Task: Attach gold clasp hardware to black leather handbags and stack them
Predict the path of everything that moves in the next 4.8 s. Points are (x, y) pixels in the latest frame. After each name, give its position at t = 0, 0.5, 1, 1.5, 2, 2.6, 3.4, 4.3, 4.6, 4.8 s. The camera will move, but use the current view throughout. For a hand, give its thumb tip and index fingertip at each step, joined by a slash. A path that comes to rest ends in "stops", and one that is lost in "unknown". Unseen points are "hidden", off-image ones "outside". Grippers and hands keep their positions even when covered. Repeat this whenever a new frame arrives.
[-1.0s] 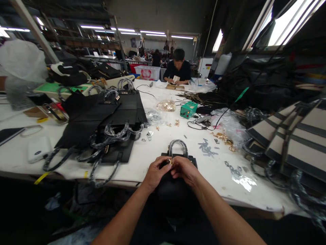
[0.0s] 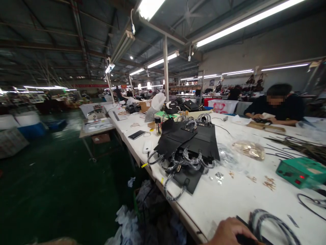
black handbag panel with beige backing: (255, 238) outside outside outside outside outside outside outside stops
small gold clasp piece: hidden hidden outside (267, 244) outside (271, 241) hidden hidden hidden hidden

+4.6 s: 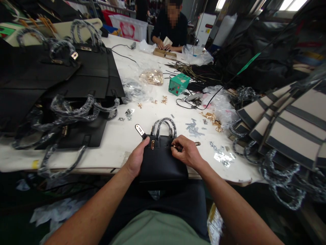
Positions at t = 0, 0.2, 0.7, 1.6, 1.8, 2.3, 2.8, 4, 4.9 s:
left hand: (151, 139)/(163, 143) (150, 139)/(161, 141) (150, 139)/(160, 139) (150, 141)/(161, 139) (151, 141)/(162, 140) (151, 141)/(161, 139) (151, 142)/(160, 138) (150, 141)/(160, 140) (150, 141)/(155, 143)
right hand: (174, 148)/(173, 147) (174, 147)/(170, 142) (176, 145)/(173, 144) (174, 147)/(171, 143) (174, 147)/(172, 145) (173, 147)/(169, 146) (171, 146)/(171, 145) (170, 148)/(170, 149) (169, 150)/(166, 147)

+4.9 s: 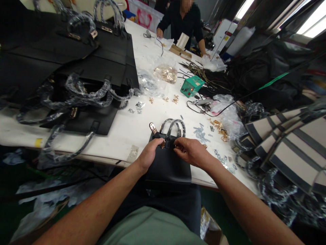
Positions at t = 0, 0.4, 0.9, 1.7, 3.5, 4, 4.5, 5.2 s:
black handbag panel with beige backing: (169, 161) (169, 162) (169, 162) (166, 161) (249, 182) (286, 143) (291, 148) (292, 149)
black handbag panel with wrapped handle: hidden hidden hidden hidden (167, 143) (167, 143) (167, 151) (169, 163)
right hand: (178, 151)/(176, 147) (178, 149)/(176, 147) (176, 149)/(175, 147) (174, 148)/(173, 150) outside (303, 135)/(316, 130) (272, 139)/(284, 137) (182, 151)/(184, 143)

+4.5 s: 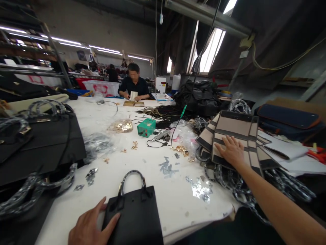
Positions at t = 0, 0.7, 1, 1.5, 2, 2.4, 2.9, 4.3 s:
black handbag panel with wrapped handle: (133, 219) (134, 240) (133, 229) (129, 221) (129, 223) (131, 220) (131, 218) (132, 214)
pile of gold clasp hardware: (183, 152) (183, 152) (183, 152) (177, 149) (174, 151) (176, 151) (173, 154) (164, 151)
left hand: (112, 214)/(104, 200) (121, 220)/(123, 206) (122, 208)/(126, 205) (120, 200)/(125, 197) (120, 201)/(125, 198) (121, 201)/(125, 198) (121, 200)/(125, 197) (125, 198)/(126, 197)
right hand: (217, 145)/(222, 138) (146, 209)/(145, 198) (147, 194)/(146, 186) (177, 153)/(176, 149) (175, 155)/(177, 149) (183, 154)/(184, 150) (177, 155)/(182, 151) (161, 151)/(165, 147)

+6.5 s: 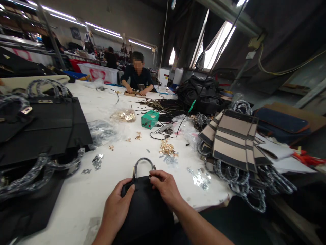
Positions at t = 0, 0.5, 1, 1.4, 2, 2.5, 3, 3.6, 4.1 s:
black handbag panel with wrapped handle: (145, 208) (144, 214) (139, 215) (139, 221) (134, 229) (133, 231) stops
gold clasp fitting: (150, 177) (148, 181) (149, 183) (144, 188) (128, 200) (126, 200) (129, 200) (125, 200) (125, 198)
left hand: (135, 184)/(132, 180) (139, 186)/(132, 190) (125, 194)/(127, 188) (125, 200)/(127, 190) (121, 203)/(125, 190) (122, 202)/(125, 191) (121, 201)/(124, 195) stops
right hand: (152, 178)/(150, 173) (151, 184)/(146, 178) (151, 186)/(150, 176) (145, 191)/(143, 191) (130, 203)/(129, 204) (128, 201)/(131, 200) (130, 203)/(133, 204) (127, 203)/(129, 204) (127, 203)/(127, 200)

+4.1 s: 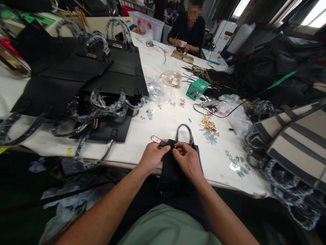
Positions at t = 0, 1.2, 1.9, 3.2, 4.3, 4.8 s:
black handbag panel with wrapped handle: (177, 168) (184, 164) (183, 162) (180, 167) (160, 157) hidden
gold clasp fitting: (174, 146) (173, 146) (171, 146) (166, 153) hidden hidden
gold clasp fitting: hidden hidden (208, 126) (194, 147) hidden hidden
left hand: (172, 147)/(172, 143) (177, 146)/(174, 146) (179, 141)/(176, 142) (171, 130)/(173, 139) (175, 140)/(181, 148) unknown
right hand: (175, 150)/(174, 148) (204, 141)/(202, 142) (210, 128)/(209, 128) (195, 150)/(196, 149) unknown

